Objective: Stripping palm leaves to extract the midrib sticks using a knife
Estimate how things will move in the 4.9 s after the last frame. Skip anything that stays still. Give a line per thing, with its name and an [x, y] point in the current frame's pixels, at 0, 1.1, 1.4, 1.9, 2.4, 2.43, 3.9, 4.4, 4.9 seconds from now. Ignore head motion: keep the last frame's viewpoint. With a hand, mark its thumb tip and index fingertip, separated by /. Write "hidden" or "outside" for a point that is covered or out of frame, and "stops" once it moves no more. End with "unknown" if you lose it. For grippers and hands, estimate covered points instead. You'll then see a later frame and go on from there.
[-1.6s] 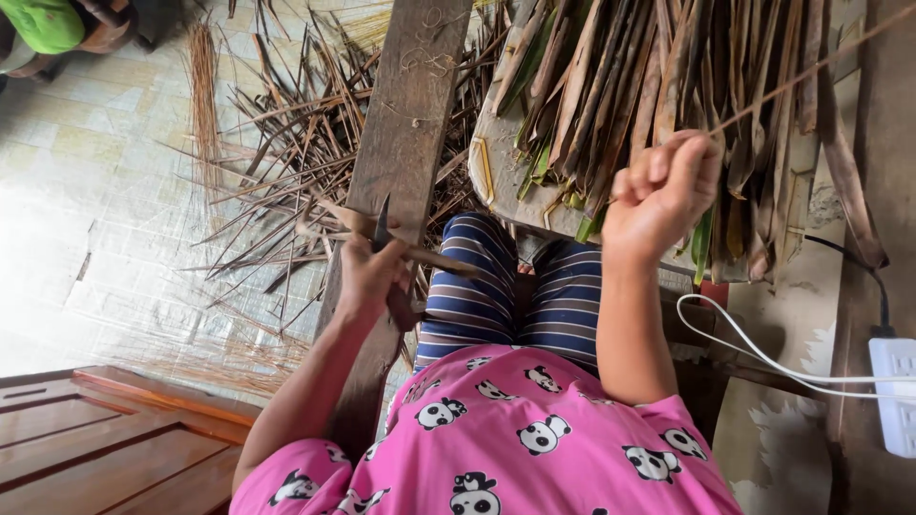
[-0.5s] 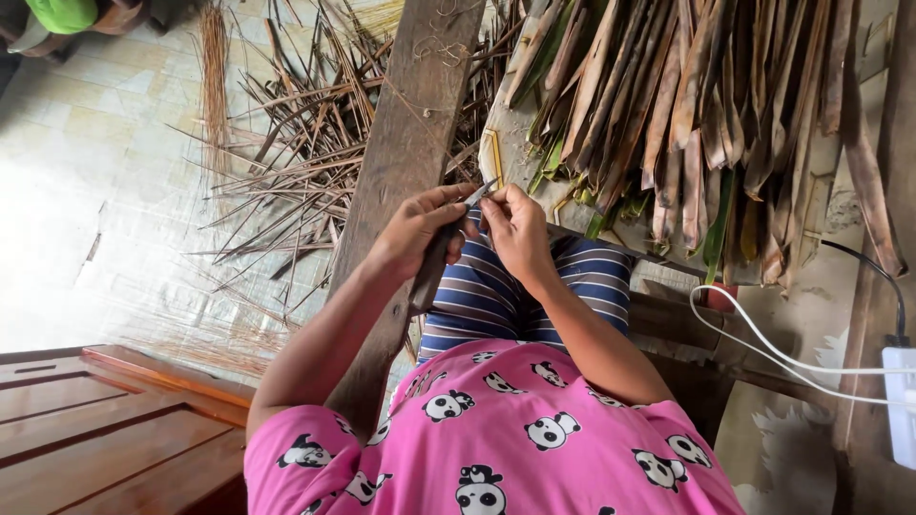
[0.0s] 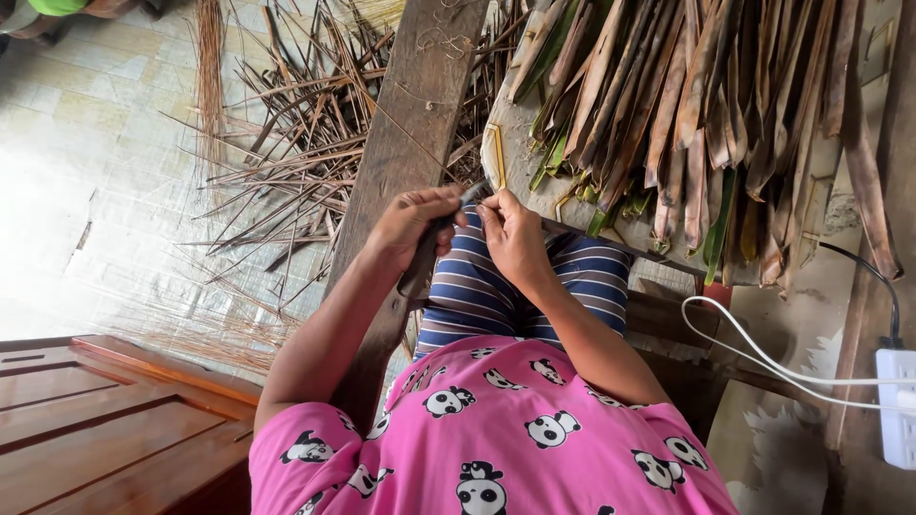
knife with dark wooden handle: [435, 236] [260, 96] [180, 60] [304, 118] [418, 201] [419, 201] [318, 123] [208, 55] [169, 122]
thin palm midrib stick: [401, 129] [442, 186] [439, 179] [450, 55] [403, 88] [404, 87] [450, 173] [470, 196] [471, 184]
left hand: [457, 201]/[462, 192] [268, 56]/[268, 39] [179, 20]/[162, 5] [323, 124]/[323, 117] [434, 170]/[443, 154] [435, 170]/[444, 154] [334, 84]/[345, 62] [218, 5]/outside [288, 136]/[256, 98]
right hand: [481, 209]/[481, 209] [617, 327]/[611, 329] [650, 350]/[646, 355] [552, 287]/[543, 294] [452, 166]/[449, 170] [451, 166]/[448, 171] [592, 308]/[592, 321] [656, 361]/[650, 371] [591, 323]/[591, 333]

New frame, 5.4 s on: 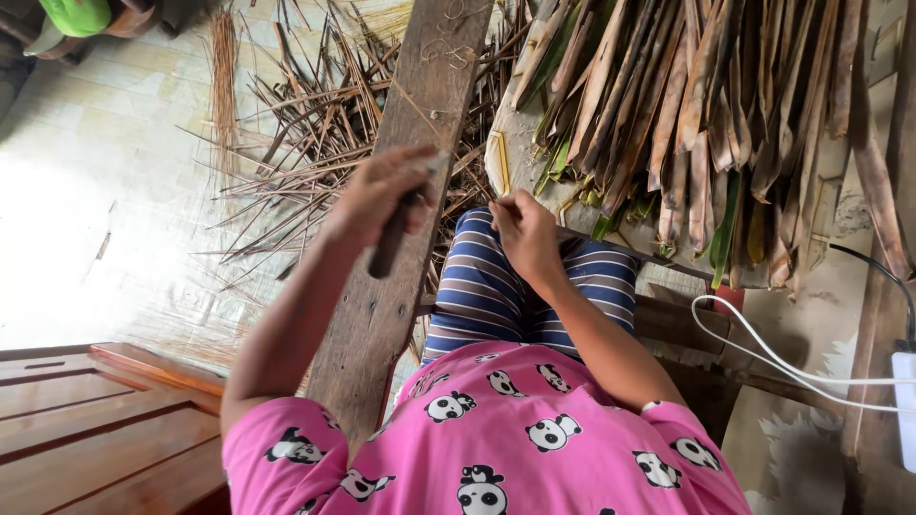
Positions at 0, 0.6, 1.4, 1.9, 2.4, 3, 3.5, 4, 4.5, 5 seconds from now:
knife with dark wooden handle: [405, 212] [431, 223] [316, 128] [186, 73] hidden hidden [395, 174] [344, 167] [353, 163] [401, 162]
thin palm midrib stick: [412, 103] [404, 121] [445, 162] [479, 180] [559, 234] [749, 100] [674, 86] [630, 136] [604, 150] [607, 162]
left hand: [421, 172]/[430, 148] [452, 185]/[460, 173] [325, 74]/[338, 61] [189, 15]/[169, 13] [328, 148]/[317, 131] [301, 86]/[311, 66] [414, 130]/[417, 114] [367, 128]/[364, 129] [334, 106]/[360, 91] [410, 123]/[420, 95]
right hand: [492, 207]/[493, 213] [487, 202]/[489, 203] [592, 276]/[589, 275] [656, 327]/[652, 326] [598, 330]/[595, 335] [534, 188]/[532, 188] [468, 117]/[471, 120] [447, 158]/[446, 165] [468, 103]/[464, 94] [460, 110]/[457, 110]

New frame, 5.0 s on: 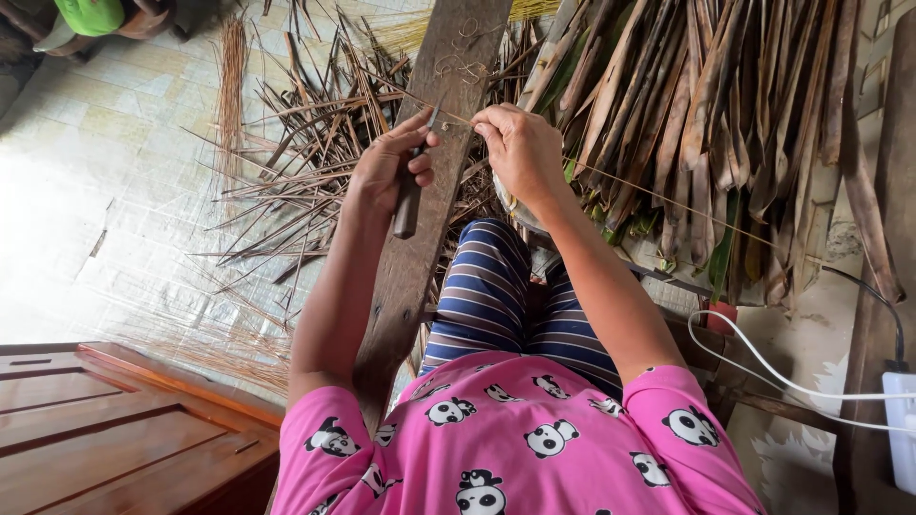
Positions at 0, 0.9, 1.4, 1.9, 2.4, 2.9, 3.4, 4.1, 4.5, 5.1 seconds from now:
knife with dark wooden handle: [414, 172] [364, 142] [363, 160] [440, 163] [384, 132] [313, 107] [434, 159] [418, 139] [300, 156] [215, 365]
thin palm midrib stick: [615, 179] [613, 190] [621, 178] [654, 203] [628, 205] [644, 192] [629, 191] [708, 205] [422, 255] [163, 301]
left hand: [425, 134]/[435, 108] [374, 102]/[376, 79] [373, 103]/[380, 92] [453, 124]/[459, 112] [393, 90]/[391, 84] [309, 75]/[312, 74] [452, 114]/[455, 107] [439, 149]/[439, 136] [316, 158]/[309, 155] [150, 354]/[183, 350]
right hand: [476, 123]/[473, 123] [478, 147]/[475, 150] [509, 121]/[504, 121] [493, 125]/[490, 125] [495, 148]/[489, 142] [544, 130]/[538, 135] [512, 128]/[508, 132] [497, 152]/[492, 158] [490, 179]/[489, 186] outside/[793, 483]

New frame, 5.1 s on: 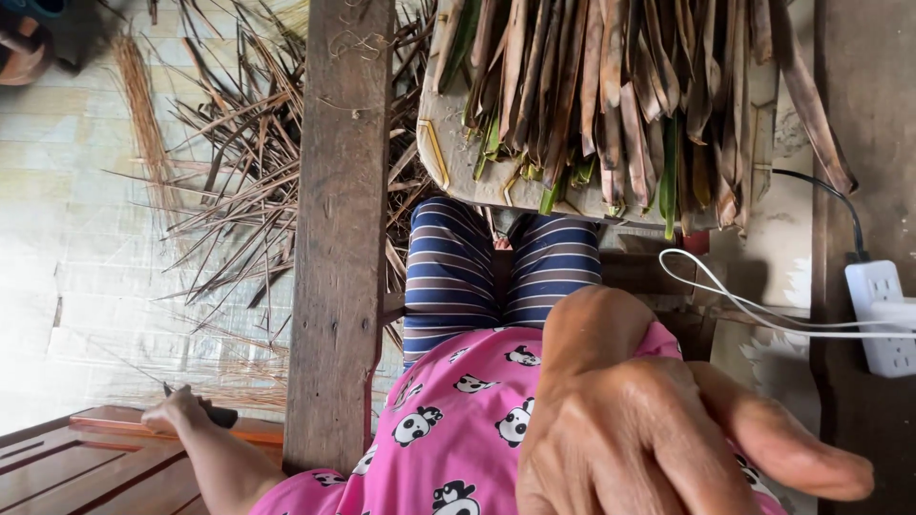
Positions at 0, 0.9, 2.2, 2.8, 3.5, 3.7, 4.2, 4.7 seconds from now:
knife with dark wooden handle: [197, 408] [227, 224] [270, 179] [270, 182] [271, 182] [271, 182] [268, 179] [253, 149]
dry palm leaf with midrib: hidden hidden [731, 54] [739, 57] [740, 34] [756, 22] [740, 7] [330, 45]
left hand: [123, 417]/[162, 401] [228, 225]/[242, 223] [279, 181]/[277, 174] [276, 178]/[276, 182] [277, 173]/[278, 176] [277, 176]/[278, 177] [269, 176]/[272, 177] [259, 168]/[259, 143]
right hand: [842, 500]/[678, 488] [478, 240]/[476, 244] [698, 113]/[724, 102] [730, 128]/[728, 113] [730, 113]/[724, 131] [761, 113]/[732, 120] [705, 114]/[684, 112] [429, 146]/[438, 179]

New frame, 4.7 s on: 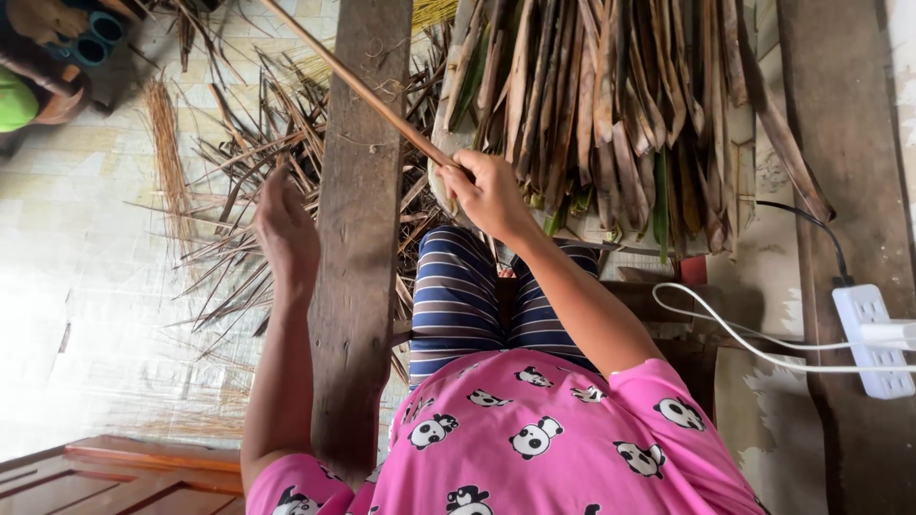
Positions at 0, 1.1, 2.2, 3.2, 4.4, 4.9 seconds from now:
knife with dark wooden handle: [282, 175] [385, 230] [387, 230] [350, 204] [164, 167] [80, 183]
dry palm leaf with midrib: [358, 86] [313, 89] [283, 97] [254, 120] [321, 203] [441, 258]
left hand: [285, 191]/[287, 170] [381, 200]/[388, 177] [386, 197]/[388, 173] [353, 177]/[357, 168] [169, 143]/[169, 137] [71, 155]/[72, 153]
right hand: [440, 173]/[448, 203] [412, 158]/[416, 165] [406, 179]/[410, 181] [432, 210]/[434, 211] [633, 350]/[623, 348] [715, 380]/[702, 380]

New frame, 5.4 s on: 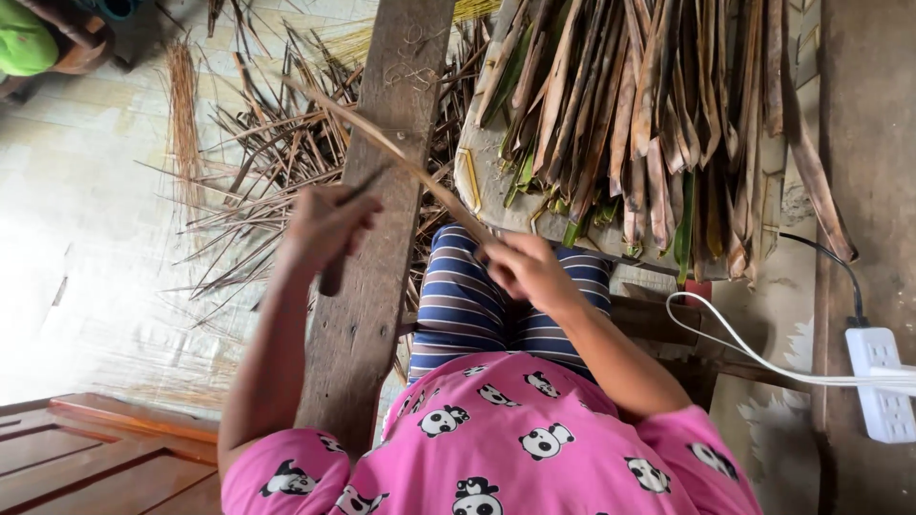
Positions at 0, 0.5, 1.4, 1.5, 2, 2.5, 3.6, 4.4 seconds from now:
knife with dark wooden handle: [345, 222] [359, 215] [306, 223] [312, 223] [351, 215] [403, 224] [419, 224] [366, 175]
dry palm leaf with midrib: [379, 140] [246, 92] [197, 174] [176, 166] [267, 139] [352, 116] [389, 115] [392, 138]
torn dry palm leaf strip: hidden hidden [337, 85] [326, 138] hidden hidden hidden hidden
left hand: [375, 199]/[371, 215] [372, 178]/[373, 190] [301, 179]/[313, 193] [311, 178]/[319, 194] [348, 164]/[367, 172] [412, 187]/[415, 174] [441, 189]/[442, 184] [375, 136]/[380, 129]
right hand: [486, 244]/[487, 265] [399, 192]/[402, 215] [379, 88]/[376, 93] [370, 92]/[374, 79] [394, 180]/[389, 186] [431, 184]/[425, 189] [461, 199]/[454, 207] [499, 247]/[493, 252]

